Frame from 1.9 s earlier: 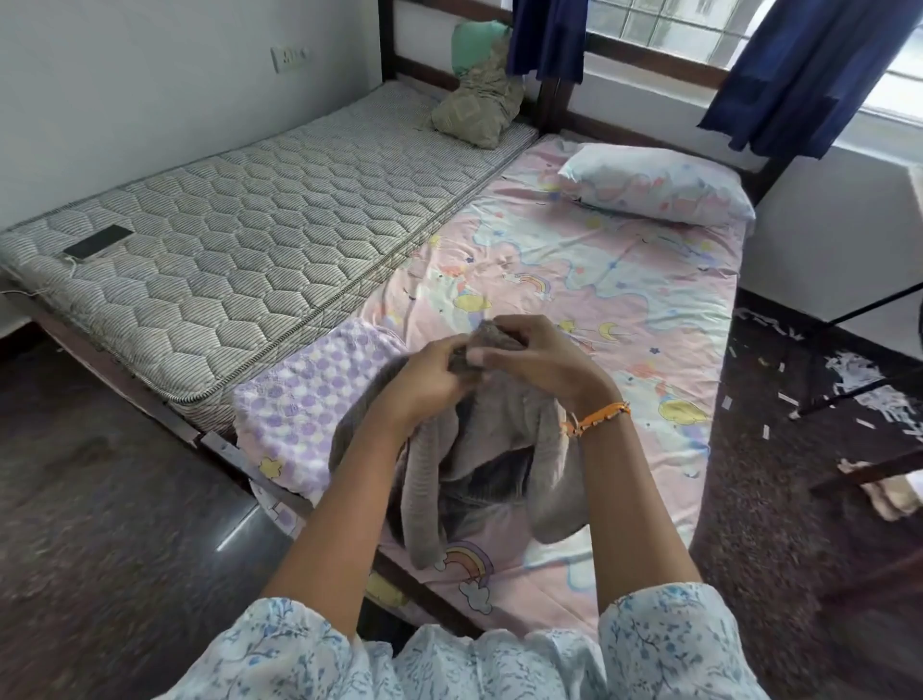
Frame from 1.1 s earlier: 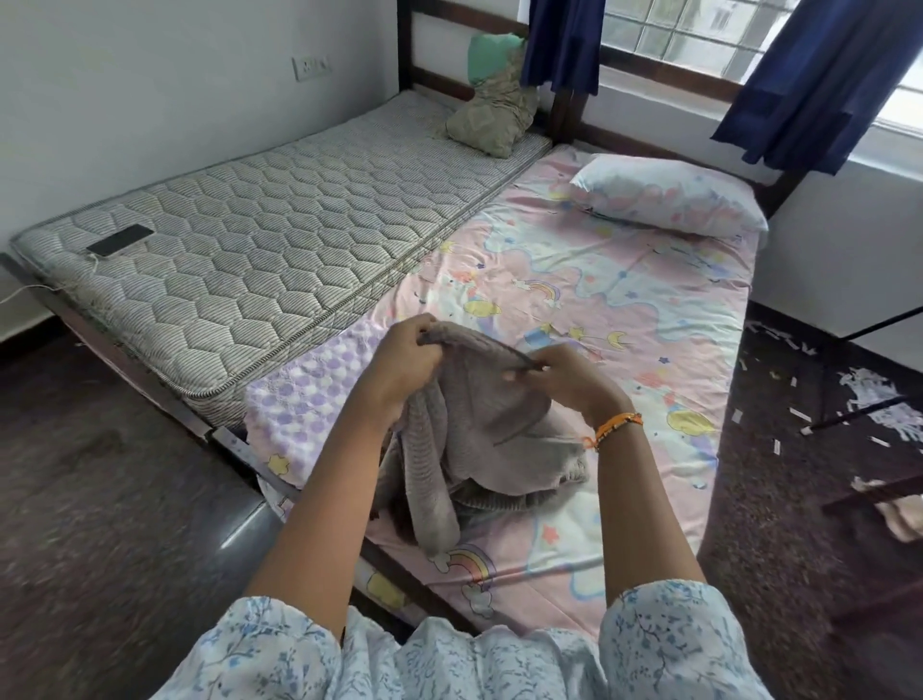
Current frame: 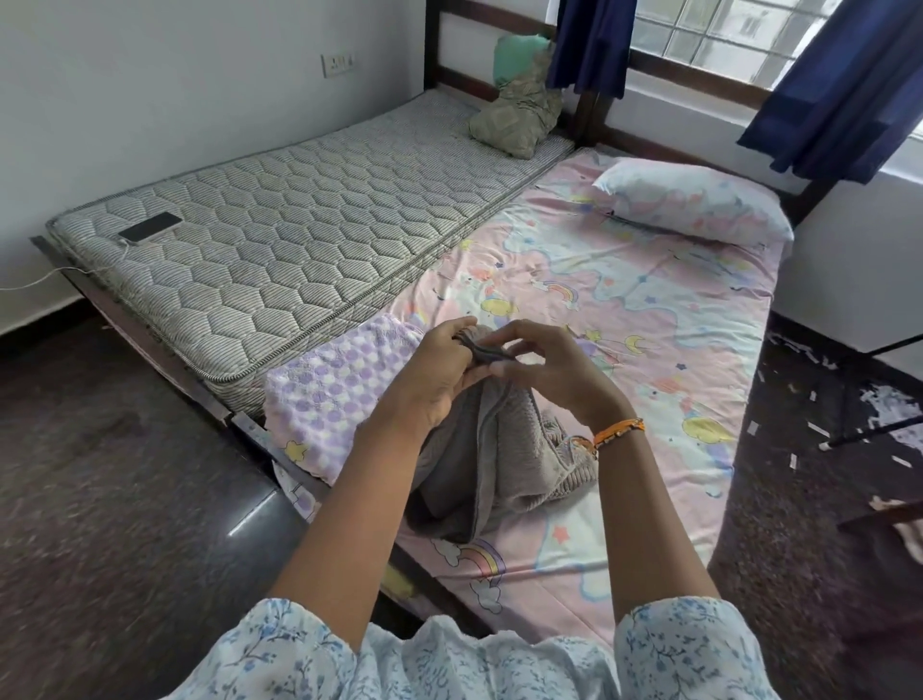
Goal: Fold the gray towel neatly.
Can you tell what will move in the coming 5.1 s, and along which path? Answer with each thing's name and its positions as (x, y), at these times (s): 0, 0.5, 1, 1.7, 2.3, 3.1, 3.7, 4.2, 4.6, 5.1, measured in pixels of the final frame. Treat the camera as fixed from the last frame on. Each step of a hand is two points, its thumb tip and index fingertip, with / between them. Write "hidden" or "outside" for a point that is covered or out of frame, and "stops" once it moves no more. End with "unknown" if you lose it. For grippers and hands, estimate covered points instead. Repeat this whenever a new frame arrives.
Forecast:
gray knitted towel: (490, 447) (498, 422) (505, 410) (520, 404) (509, 399) (512, 382) (506, 413) (508, 404) (506, 398) (502, 420)
left hand: (470, 360)/(478, 326) (515, 351)/(497, 360) (506, 348)/(509, 341) (490, 343)/(487, 341) (501, 295)/(502, 292) (454, 342)/(444, 344) (489, 314)/(499, 306) (485, 360)/(461, 364) (432, 335)/(423, 335) (463, 327)/(472, 318)
right hand: (492, 366)/(483, 345) (534, 295)/(521, 305) (558, 272)/(542, 277) (593, 265)/(578, 270) (512, 308)/(516, 280) (593, 257)/(586, 243) (501, 342)/(478, 300) (550, 305)/(540, 286) (566, 303)/(563, 289) (483, 345)/(463, 286)

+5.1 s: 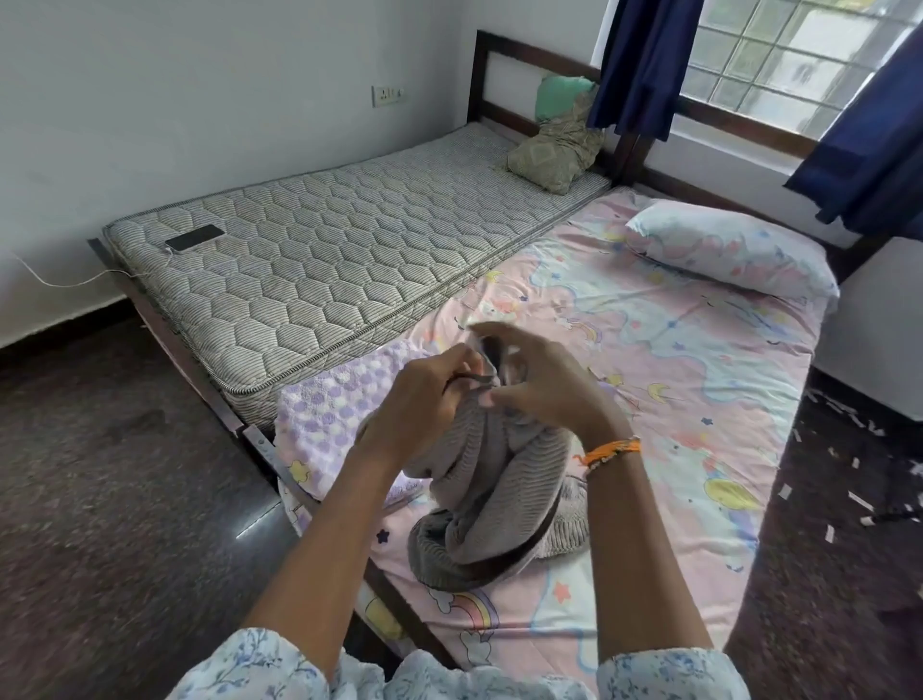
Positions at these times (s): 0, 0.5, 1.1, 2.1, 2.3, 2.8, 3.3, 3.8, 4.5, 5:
gray knitted towel: (498, 481) (500, 461) (506, 463) (517, 464) (521, 451) (522, 459) (521, 458) (514, 456) (491, 486) (472, 521)
left hand: (467, 377)/(477, 368) (457, 422)/(457, 422) (501, 380)/(494, 362) (497, 412)/(480, 403) (446, 409)/(447, 406) (485, 416)/(486, 404) (461, 409)/(455, 389) (454, 399)/(457, 394) (465, 422)/(453, 438) (463, 442)/(479, 440)
right hand: (485, 399)/(470, 336) (539, 351)/(537, 338) (522, 366)/(542, 354) (539, 361)/(557, 354) (568, 345)/(589, 343) (561, 358)/(582, 351) (572, 356)/(599, 353) (536, 383)/(547, 334) (530, 355)/(566, 359) (475, 429)/(472, 422)

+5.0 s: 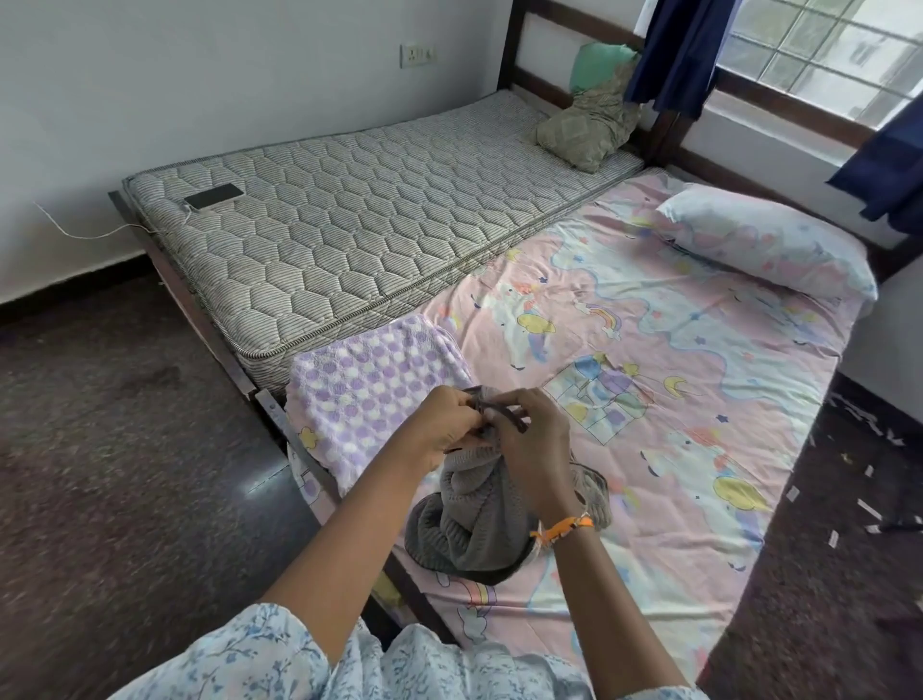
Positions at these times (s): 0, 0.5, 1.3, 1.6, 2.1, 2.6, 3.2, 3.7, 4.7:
gray knitted towel: (480, 505) (510, 469) (556, 338) (530, 314) (516, 351) (498, 384) (511, 297) (467, 463) (366, 450)
left hand: (477, 425)/(493, 424) (519, 412)/(512, 356) (460, 175)/(478, 133) (422, 128)/(418, 102) (424, 139)/(412, 128) (616, 126)/(585, 50) (517, 371)/(516, 376) (469, 376)/(492, 371) (370, 348)/(387, 360)
right hand: (489, 413)/(488, 405) (561, 388)/(550, 362) (829, 118)/(848, 75) (816, 133)/(827, 81) (764, 160)/(770, 139) (550, 197)/(578, 157) outside (539, 375)/(539, 362) (440, 375)/(433, 377)

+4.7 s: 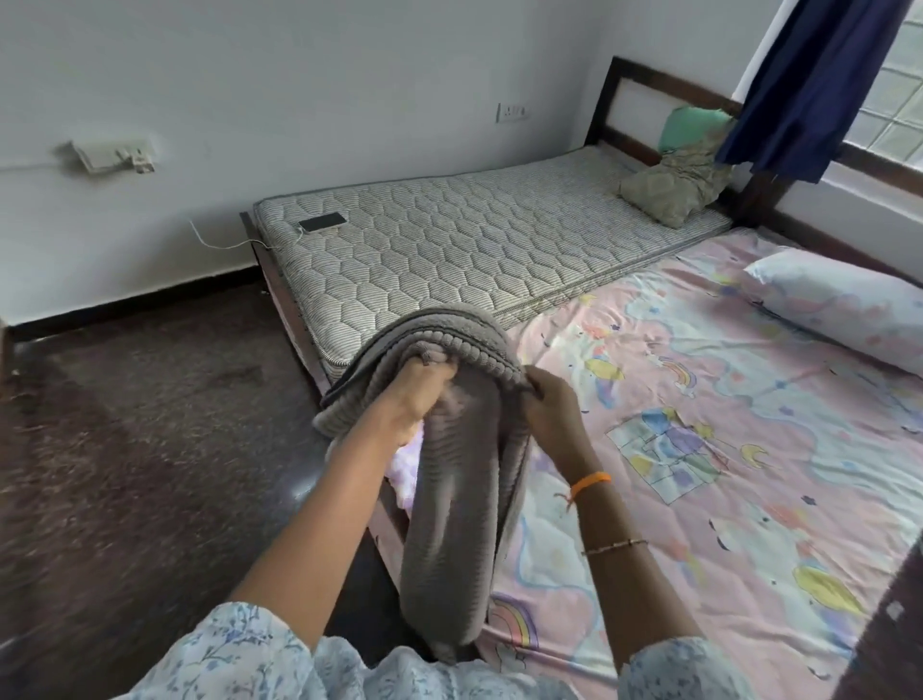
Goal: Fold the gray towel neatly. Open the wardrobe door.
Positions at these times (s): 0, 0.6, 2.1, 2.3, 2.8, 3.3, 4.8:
gray knitted towel: (450, 455) (466, 435) (459, 377) (458, 403) (459, 407) (445, 413) hidden
left hand: (464, 363)/(477, 376) (367, 343)/(369, 354) (405, 434)/(406, 440) (412, 489)/(411, 490) (422, 521)/(420, 520) (279, 567)/(288, 554) unknown
right hand: (522, 397)/(516, 398) (573, 342)/(559, 362) (534, 401)/(535, 411) (536, 450)/(544, 458) (526, 469)/(547, 452) (317, 553)/(307, 554) unknown

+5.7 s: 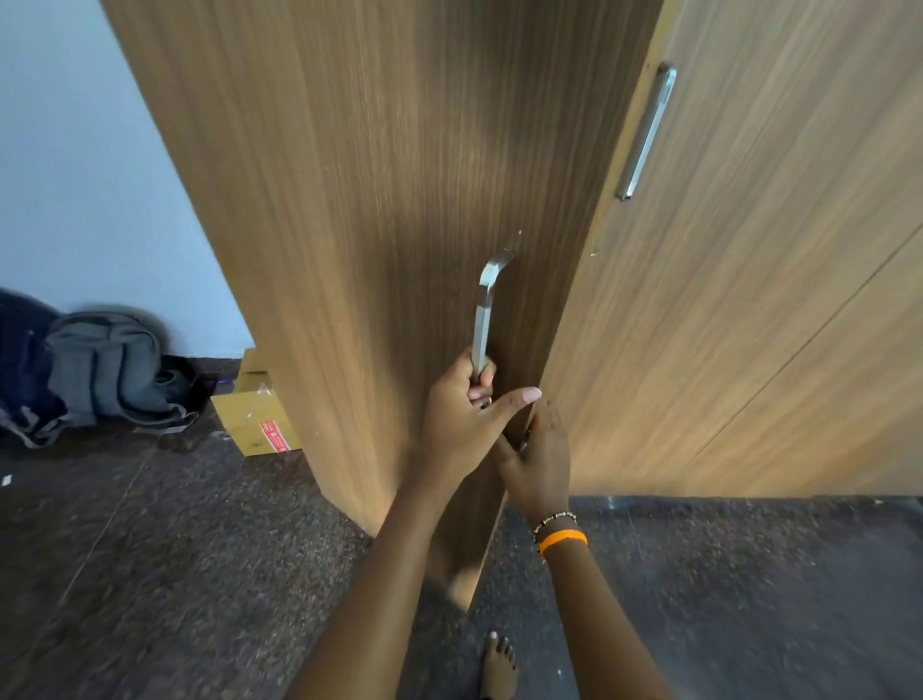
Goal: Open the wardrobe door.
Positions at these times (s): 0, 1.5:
wooden wardrobe door with metal handle: (389, 245) (146, 546)
left hand: (531, 389)/(498, 380) outside
right hand: (490, 422)/(509, 416) outside

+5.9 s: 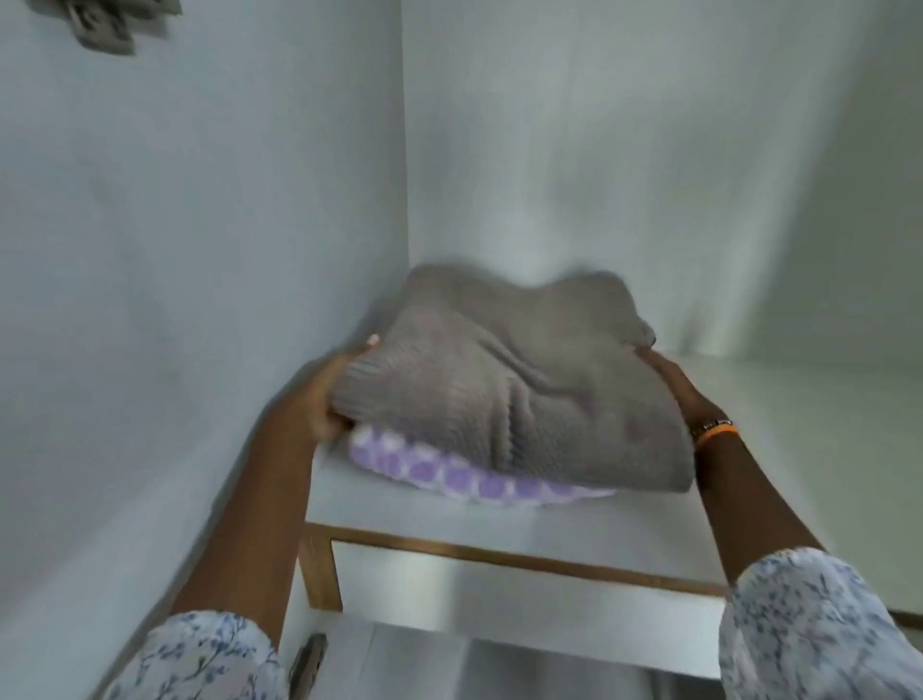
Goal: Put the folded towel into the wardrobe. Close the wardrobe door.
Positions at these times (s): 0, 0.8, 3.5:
gray knitted towel: (512, 378) (491, 353) hidden
purple and white dotted towel: (454, 473) (484, 426) hidden
left hand: (379, 346)/(404, 367) (395, 353)/(377, 366) unknown
right hand: (621, 352)/(600, 357) (578, 352)/(588, 352) unknown

